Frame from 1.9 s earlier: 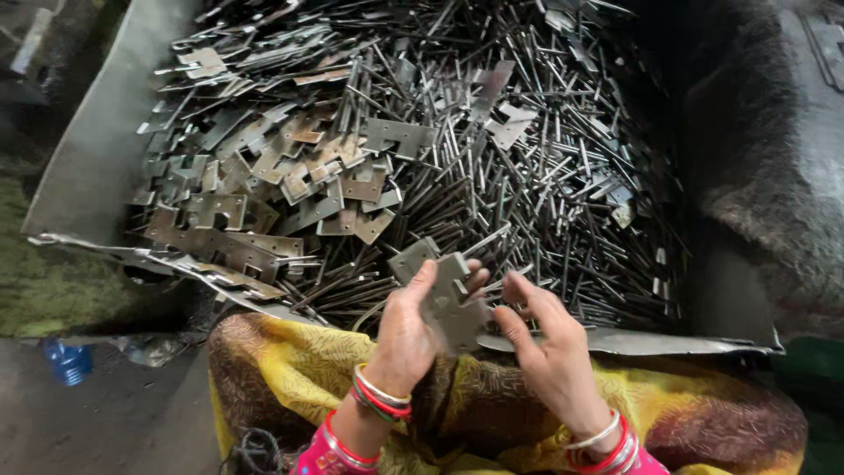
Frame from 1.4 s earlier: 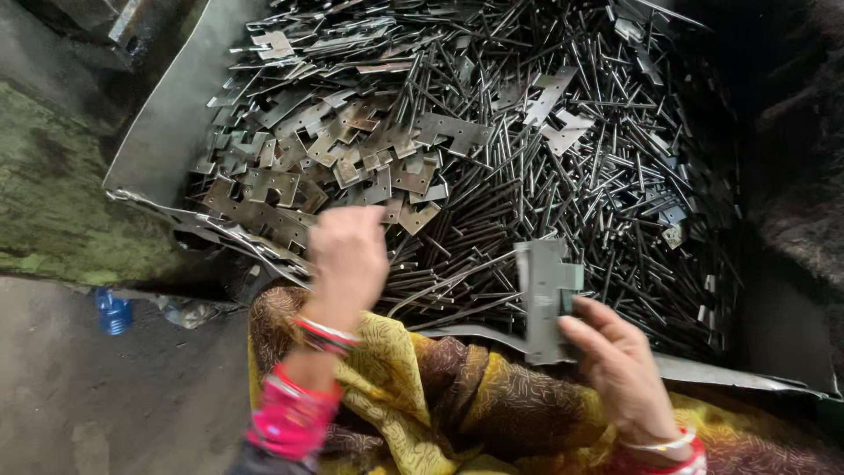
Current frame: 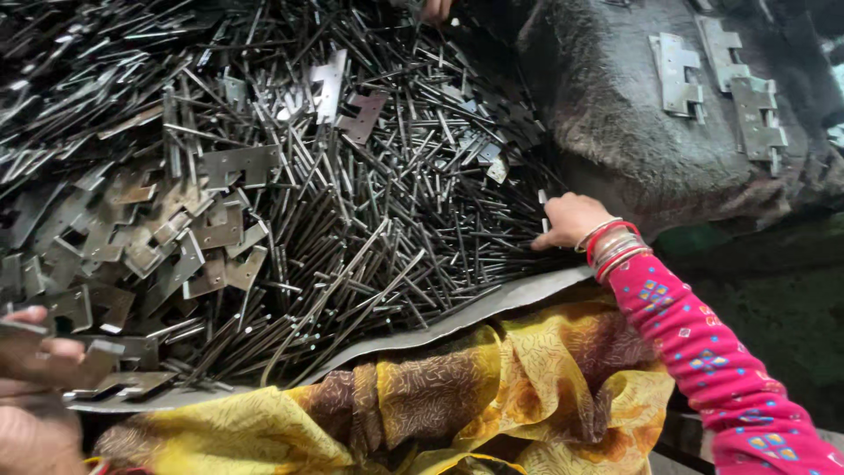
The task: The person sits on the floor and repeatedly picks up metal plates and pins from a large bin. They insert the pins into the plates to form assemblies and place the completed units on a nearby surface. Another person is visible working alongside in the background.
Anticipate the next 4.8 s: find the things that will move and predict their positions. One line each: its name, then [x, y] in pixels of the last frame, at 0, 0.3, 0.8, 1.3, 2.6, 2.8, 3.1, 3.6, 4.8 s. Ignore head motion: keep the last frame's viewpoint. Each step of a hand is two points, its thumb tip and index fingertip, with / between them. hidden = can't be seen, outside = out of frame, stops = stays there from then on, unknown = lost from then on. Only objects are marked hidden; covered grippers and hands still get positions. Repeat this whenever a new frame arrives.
tarnished hinge plate with pin: [55, 359] [40, 395] [211, 327] [129, 335] [294, 333] [334, 319] [374, 288] [438, 238] hidden
grey notched hinge plate: hidden hidden [541, 180] [462, 234] [313, 344] [347, 327] [381, 290] [443, 242] hidden
brown hinge plate with pin: hidden hidden hidden hidden hidden hidden hidden [74, 310] [173, 301]
left hand: outside/[10, 343] outside [251, 332]/[231, 321] [102, 303]/[139, 293] [244, 312]/[302, 281] [290, 292]/[336, 269] [136, 327]/[140, 310] [83, 317]/[64, 316] [187, 327]/[223, 308]
right hand: [544, 242]/[563, 221] [558, 233]/[550, 211] [560, 185]/[561, 165] [465, 261]/[471, 233] [357, 370]/[348, 338] [368, 332]/[359, 305] [397, 298]/[390, 275] [463, 245]/[462, 223] [449, 214]/[464, 223]

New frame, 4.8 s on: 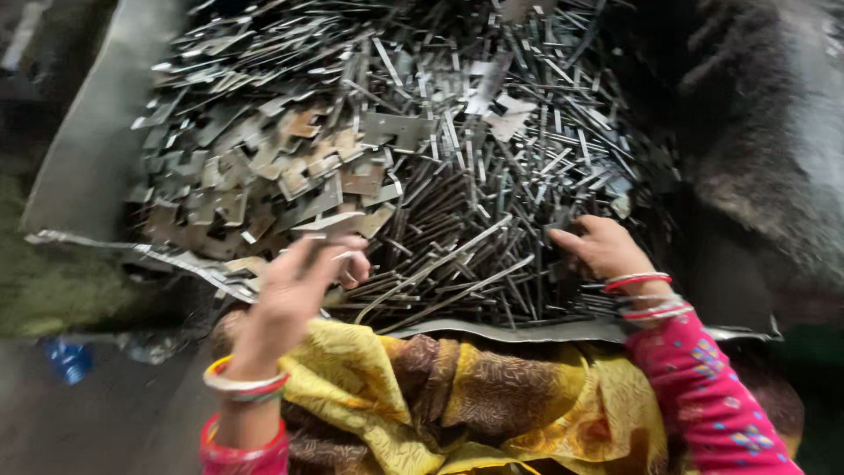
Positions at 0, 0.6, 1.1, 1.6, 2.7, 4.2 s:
brown hinge plate with pin: [327, 230] [282, 219] [391, 278] [375, 278] [408, 281] outside
grey notched hinge plate: hidden [557, 234] [477, 229] [471, 234] [416, 296] outside
left hand: [332, 255]/[359, 250] [328, 233]/[328, 233] [389, 245]/[410, 242] [385, 259]/[398, 247] [393, 257]/[432, 240] [456, 257]/[435, 222]
right hand: [554, 233]/[564, 246] [576, 233]/[571, 231] [526, 249]/[525, 238] [470, 238]/[470, 227] [451, 299]/[448, 267] [509, 250]/[500, 243]

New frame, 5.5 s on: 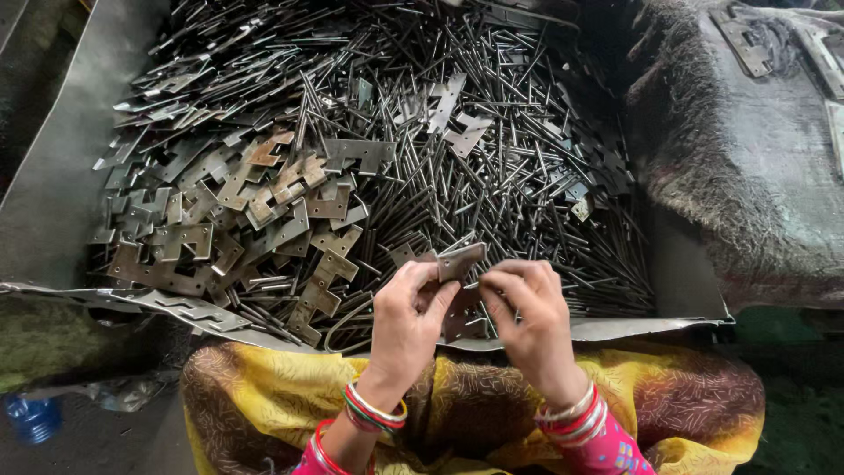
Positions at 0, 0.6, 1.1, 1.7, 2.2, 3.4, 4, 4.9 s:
shiny notched hinge plate: [452, 264] [428, 291] [400, 286] [462, 283] [606, 295] [497, 281] [475, 300] [764, 146]
dull notched hinge plate: [442, 293] [442, 293] [442, 293] [442, 293] [442, 293] [432, 253] [477, 297] [769, 146]
left hand: [452, 284]/[443, 275] [405, 284]/[405, 275] [345, 290]/[341, 277] [431, 303]/[436, 294] [331, 286]/[302, 265] [458, 303]/[445, 263] [437, 310]/[440, 283] [325, 294]/[313, 289]
right hand: [484, 288]/[485, 273] [586, 296]/[589, 292] outside [519, 311]/[518, 302] [633, 241]/[611, 258] [508, 247]/[484, 244] [509, 277]/[499, 276] [680, 172]/[689, 176]

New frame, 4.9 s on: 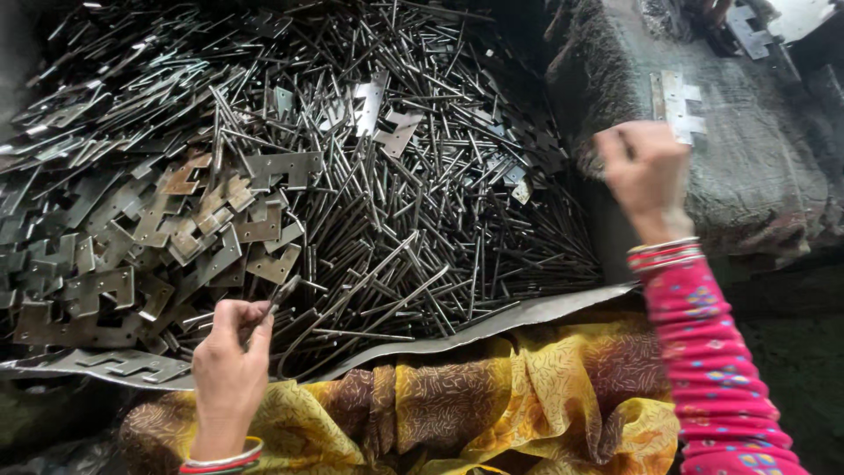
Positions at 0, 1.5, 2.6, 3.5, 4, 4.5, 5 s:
steel hinge plate with pin: [274, 298] [209, 277] [325, 337] [684, 101] [688, 100] hidden hidden
rust-stained hinge plate: hidden [493, 226] [348, 344] [689, 101] [694, 101] hidden hidden
dark hinge plate with pin: hidden hidden hidden [277, 263] [254, 279] [175, 347] [237, 292]
blue-grey notched hinge plate: hidden [466, 226] [466, 226] [466, 226] [468, 226] [477, 215] [483, 242]
left hand: [268, 317]/[254, 315] [257, 279]/[252, 276] [327, 295]/[374, 290] [288, 278]/[267, 259] [189, 303]/[228, 289] [176, 324]/[168, 300] [275, 277]/[260, 277]
right hand: [605, 138]/[614, 141] [534, 220]/[520, 215] [410, 293]/[407, 253] [696, 102]/[713, 98] [480, 224]/[481, 199] [483, 199]/[495, 194] [496, 253]/[507, 246]

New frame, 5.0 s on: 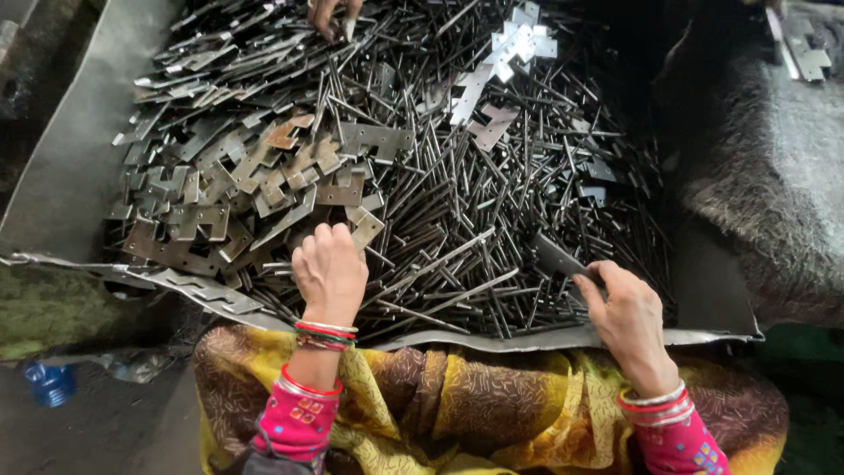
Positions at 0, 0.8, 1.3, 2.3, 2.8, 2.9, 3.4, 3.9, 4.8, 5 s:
dark hinge plate with pin: [320, 251] [415, 282] [453, 293] [816, 160] [840, 161] [840, 161] [840, 161] [840, 161] [840, 161] hidden
blue-grey notched hinge plate: [564, 260] [425, 293] [458, 297] [821, 161] outside outside outside outside outside hidden
tan notched hinge plate: hidden hidden hidden [291, 215] [313, 229] [313, 229] [313, 229] hidden hidden hidden
long metal tongs: [429, 284] [429, 284] [429, 284] [429, 284] [429, 284] [461, 279] [499, 263] [626, 139] [546, 189] [489, 229]
bunch of steel hinge plates: hidden hidden hidden hidden hidden hidden hidden hidden [606, 195] [568, 249]
left hand: [356, 246]/[343, 242] [392, 253]/[436, 250] [379, 229]/[363, 215] [283, 230]/[271, 210] [387, 277]/[377, 264] [427, 300]/[416, 287] [462, 290]/[440, 231] [592, 139]/[590, 120] [484, 204]/[510, 166] [434, 248]/[463, 197]
right hand: [577, 275]/[589, 270] [439, 340]/[444, 315] [476, 304]/[468, 284] [841, 161]/outside [569, 274]/[578, 253] [523, 297]/[528, 266] [554, 274]/[563, 257] [658, 271]/[677, 266] [663, 276]/[676, 281] [658, 279]/[671, 283]

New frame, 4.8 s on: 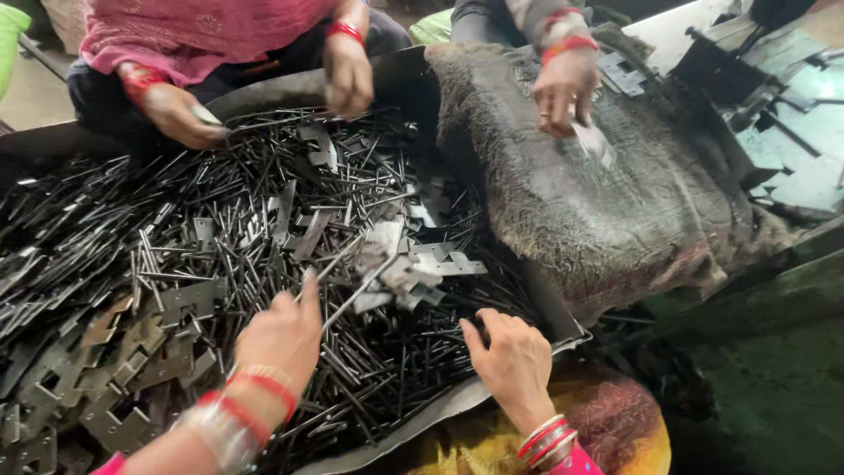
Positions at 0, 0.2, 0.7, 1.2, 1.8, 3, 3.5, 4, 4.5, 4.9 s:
long metal tongs: [336, 288] [287, 354] [407, 196] [399, 203] [328, 340] [228, 366] [310, 285] [324, 290] [397, 248] [346, 355]
bunch of steel hinge plates: [396, 268] [366, 339] [376, 383] stops
bunch of grey hinge plates: hidden hidden hidden [428, 223] [393, 280] [331, 285] [353, 283] [304, 371] [247, 346] [247, 346]
left hand: [292, 323]/[305, 277] [234, 401]/[255, 333] [389, 201]/[388, 185] [386, 210]/[381, 201] [272, 391]/[300, 340] [138, 432]/[158, 362] [286, 298]/[282, 289] [254, 335]/[267, 298] [372, 276]/[370, 274] [287, 382]/[284, 377]

